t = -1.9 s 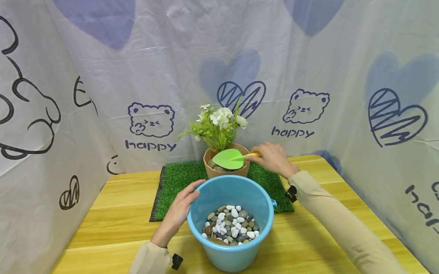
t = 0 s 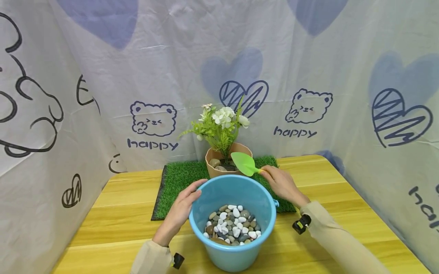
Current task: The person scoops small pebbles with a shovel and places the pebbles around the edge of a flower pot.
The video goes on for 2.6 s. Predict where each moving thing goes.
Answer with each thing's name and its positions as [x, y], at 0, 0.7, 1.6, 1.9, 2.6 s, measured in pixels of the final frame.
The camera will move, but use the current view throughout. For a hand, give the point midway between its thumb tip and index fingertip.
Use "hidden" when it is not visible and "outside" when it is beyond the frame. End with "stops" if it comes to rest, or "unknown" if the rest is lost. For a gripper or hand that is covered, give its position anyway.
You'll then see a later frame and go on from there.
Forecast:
green shovel with yellow handle: [252, 168] [265, 178] [280, 198] [282, 208] [282, 214]
right hand: [256, 171] [265, 185] [278, 204] [278, 215] [278, 221]

